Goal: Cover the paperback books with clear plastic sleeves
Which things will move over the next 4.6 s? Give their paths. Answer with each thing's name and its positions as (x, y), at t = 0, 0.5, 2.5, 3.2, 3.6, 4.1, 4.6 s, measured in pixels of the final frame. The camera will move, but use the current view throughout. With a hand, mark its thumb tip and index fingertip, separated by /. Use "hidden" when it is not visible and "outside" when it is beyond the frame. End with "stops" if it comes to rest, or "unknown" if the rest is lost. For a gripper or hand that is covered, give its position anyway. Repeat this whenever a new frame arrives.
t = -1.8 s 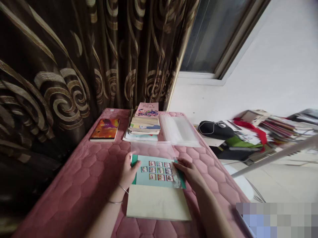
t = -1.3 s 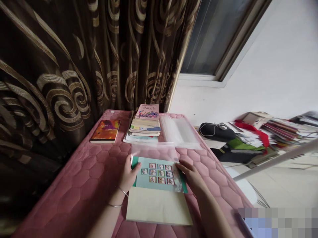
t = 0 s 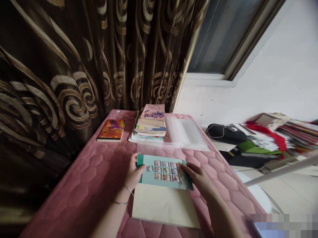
left hand: (145, 165)/(140, 155) (145, 164)/(140, 155) (143, 160)/(143, 165) stops

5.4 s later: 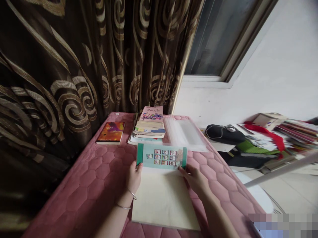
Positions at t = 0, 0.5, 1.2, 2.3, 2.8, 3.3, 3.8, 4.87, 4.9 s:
green paperback book: (162, 184) (162, 184) (162, 184) (160, 183) (159, 185) (159, 186) (158, 185) (156, 191) (157, 191)
clear plastic book sleeve: (161, 153) (161, 153) (161, 152) (158, 152) (155, 156) (155, 157) (155, 157) (153, 162) (154, 162)
left hand: (142, 163)/(143, 164) (143, 165)/(143, 163) (142, 164)/(142, 164) (140, 163)/(139, 160) (138, 163)/(139, 157) (141, 169)/(147, 167) (165, 226)/(169, 209) (157, 177)/(154, 170) (156, 174)/(153, 170)
right hand: (179, 167)/(180, 171) (179, 168)/(180, 171) (180, 168)/(180, 172) (177, 166)/(181, 172) (174, 165)/(172, 158) (174, 167)/(169, 163) (174, 168)/(169, 164) (173, 177)/(169, 175) (173, 176)/(169, 176)

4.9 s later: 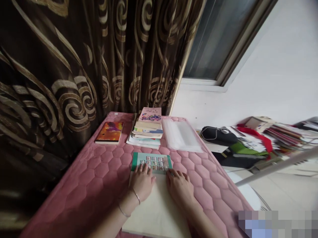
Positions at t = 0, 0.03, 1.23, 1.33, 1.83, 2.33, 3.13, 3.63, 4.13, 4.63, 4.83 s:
left hand: (154, 176)/(152, 169) (154, 173)/(151, 170) (143, 161)/(138, 153) (143, 161)/(138, 154) (141, 168)/(137, 158) (141, 183)/(139, 173) (141, 184)/(137, 175) (141, 183)/(138, 173) (140, 182)/(138, 172) (183, 189)/(169, 171) (185, 190)/(170, 171)
right hand: (170, 176)/(166, 174) (170, 175)/(166, 175) (156, 162)/(164, 155) (158, 162)/(166, 155) (160, 163)/(167, 156) (144, 163)/(150, 159) (131, 166)/(138, 165) (134, 152)/(140, 152) (166, 172)/(169, 174) (172, 172)/(175, 173) (171, 168)/(175, 168)

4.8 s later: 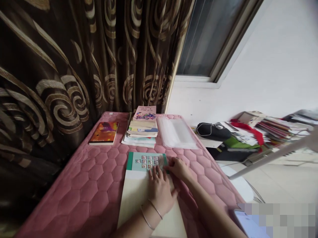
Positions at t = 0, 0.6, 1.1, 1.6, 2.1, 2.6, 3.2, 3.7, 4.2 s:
left hand: (179, 188)/(165, 170) (179, 188)/(166, 171) (177, 188)/(166, 171) (179, 189)/(167, 174) (169, 180)/(162, 168) (146, 165)/(147, 154) (135, 162)/(130, 153) (157, 206)/(158, 192) (162, 233)/(165, 224)
right hand: (166, 166)/(170, 166) (167, 167)/(172, 167) (164, 154)/(169, 155) (165, 162)/(170, 161) (164, 157)/(163, 155) (149, 161)/(146, 154) (157, 162)/(162, 154) (153, 157)/(154, 151) (152, 155)/(155, 155)

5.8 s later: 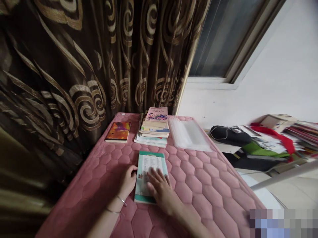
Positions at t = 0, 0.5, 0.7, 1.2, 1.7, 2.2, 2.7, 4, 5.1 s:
green paperback book: (153, 177) (153, 177) (154, 179) (154, 178) (152, 177) (153, 172) (166, 181) (161, 168) (162, 168)
clear plastic book sleeve: (153, 177) (153, 177) (154, 179) (154, 178) (152, 177) (153, 172) (166, 181) (161, 168) (162, 168)
right hand: (148, 185)/(146, 172) (142, 176)/(140, 164) (138, 161)/(136, 152) (141, 167)/(138, 158) (151, 183)/(149, 169) (166, 161)/(150, 160) (173, 171)/(171, 173) (171, 162)/(171, 164) (175, 195)/(172, 195)

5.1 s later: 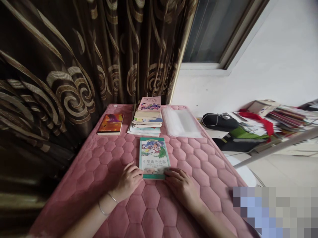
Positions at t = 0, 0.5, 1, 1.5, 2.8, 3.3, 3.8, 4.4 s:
green paperback book: (154, 157) (154, 157) (154, 158) (155, 158) (154, 149) stops
clear plastic book sleeve: (154, 157) (154, 157) (154, 158) (155, 158) (154, 150) stops
left hand: (142, 177)/(145, 179) (142, 177)/(144, 180) (140, 174)/(139, 177) (144, 179)/(143, 170) (137, 159)/(137, 150) (136, 161)/(138, 152) (146, 160)/(151, 161) (134, 159)/(137, 158)
right hand: (166, 180)/(164, 180) (172, 180)/(168, 179) (171, 174)/(167, 174) (156, 140)/(154, 138) (172, 149)/(170, 150) (176, 152)/(173, 151) (150, 160)/(149, 159) (176, 162)/(171, 159)

